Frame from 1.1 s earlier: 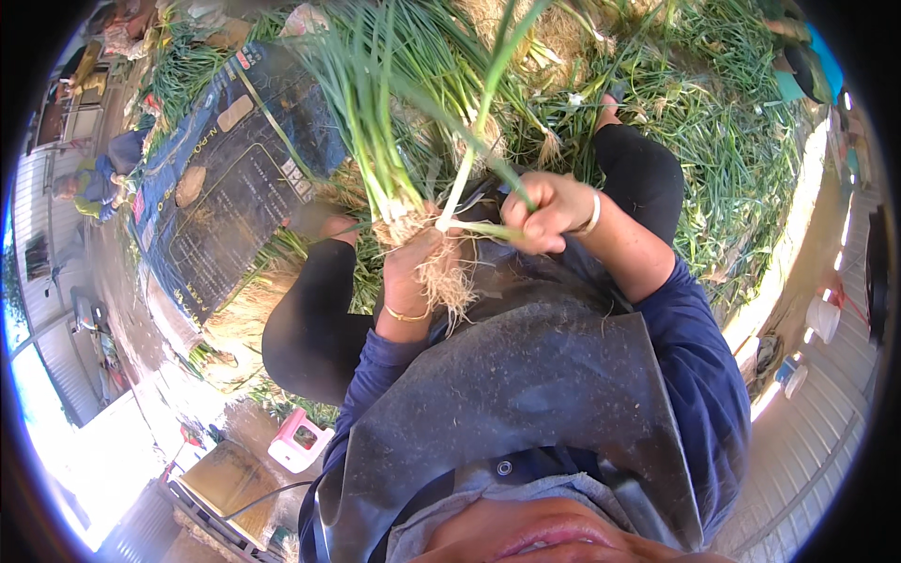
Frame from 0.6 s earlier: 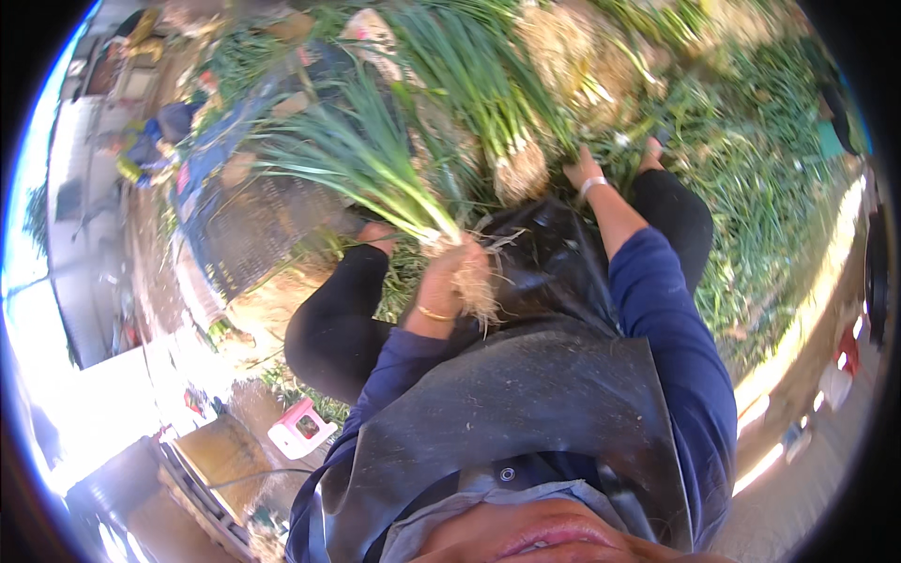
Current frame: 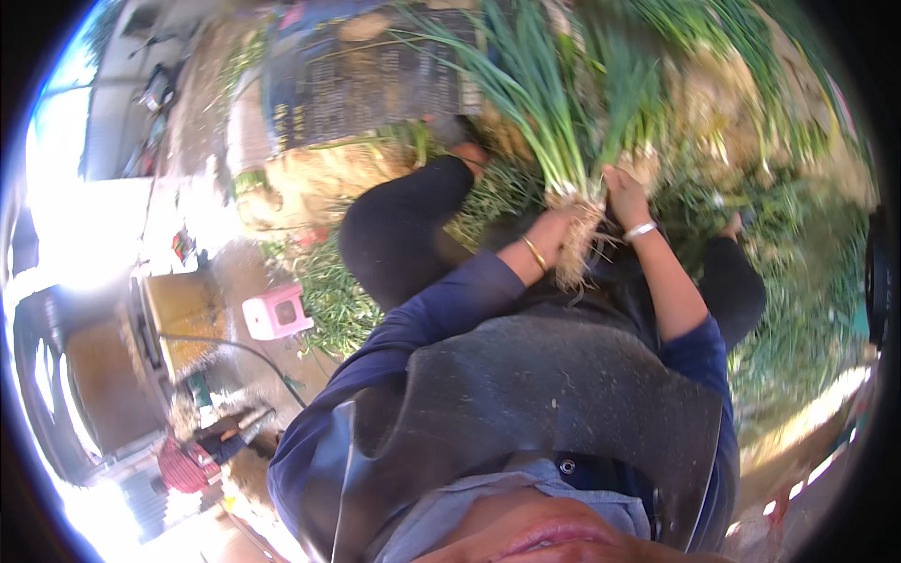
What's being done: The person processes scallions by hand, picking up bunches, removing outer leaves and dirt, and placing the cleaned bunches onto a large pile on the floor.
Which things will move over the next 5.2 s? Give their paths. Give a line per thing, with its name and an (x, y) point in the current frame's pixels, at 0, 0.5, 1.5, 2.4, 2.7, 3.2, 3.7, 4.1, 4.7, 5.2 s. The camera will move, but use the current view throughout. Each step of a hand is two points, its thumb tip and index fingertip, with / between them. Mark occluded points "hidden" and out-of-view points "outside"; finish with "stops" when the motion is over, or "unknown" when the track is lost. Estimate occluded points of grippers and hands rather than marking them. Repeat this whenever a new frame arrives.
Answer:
bunch of scallions: (558, 148) (556, 154) (550, 150) (553, 142) (541, 147) (529, 128) (563, 141) (560, 147) (549, 142) (562, 130)
left hand: (583, 207)/(593, 213) (586, 220)/(586, 222) (560, 192)/(575, 201) (579, 209)/(587, 211) (568, 205)/(570, 208) (553, 179)/(556, 158) (578, 205)/(586, 207) (571, 195)/(580, 198) (559, 186)/(566, 192) (563, 183)/(585, 181)
right hand: (605, 170)/(604, 179) (590, 181)/(606, 186) (606, 243)/(605, 237) (579, 188)/(575, 186) (579, 195)/(587, 207) (606, 160)/(607, 163) (594, 162)/(597, 169) (608, 183)/(604, 189) (636, 193)/(631, 205) (632, 162)/(644, 163)

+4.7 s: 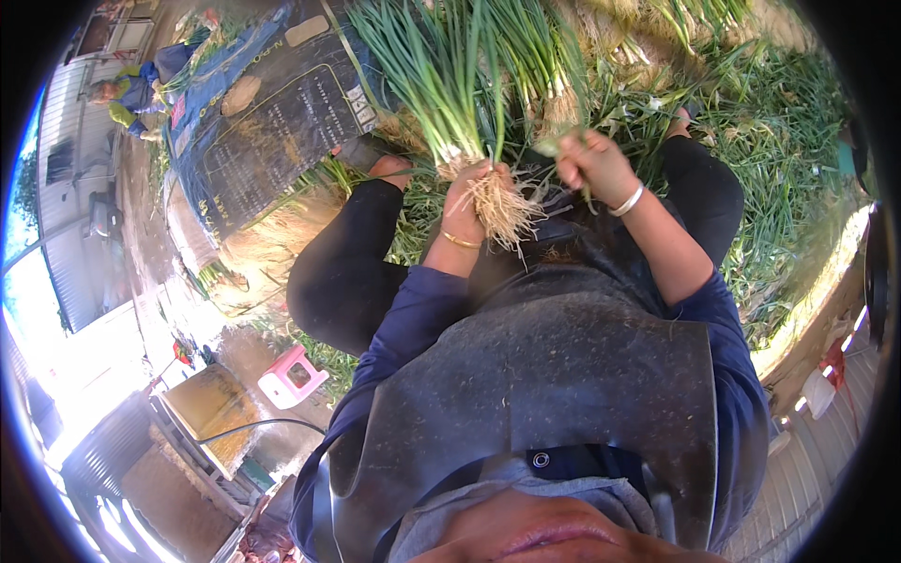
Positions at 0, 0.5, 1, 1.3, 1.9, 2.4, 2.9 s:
bunch of scallions: (455, 124) (461, 107) (473, 120) (463, 116) (463, 125) (457, 123) (476, 124)
left hand: (481, 164)/(492, 166) (482, 160)/(505, 149) (506, 169)/(518, 167) (485, 167)/(507, 153) (494, 165)/(510, 161) (490, 167)/(503, 167) (515, 175)/(523, 169)
right hand: (564, 140)/(563, 154) (557, 103)/(570, 100) (535, 112)/(535, 123) (524, 105)/(532, 109) (522, 162)/(528, 168) (533, 173)/(544, 182) (508, 160)/(515, 167)

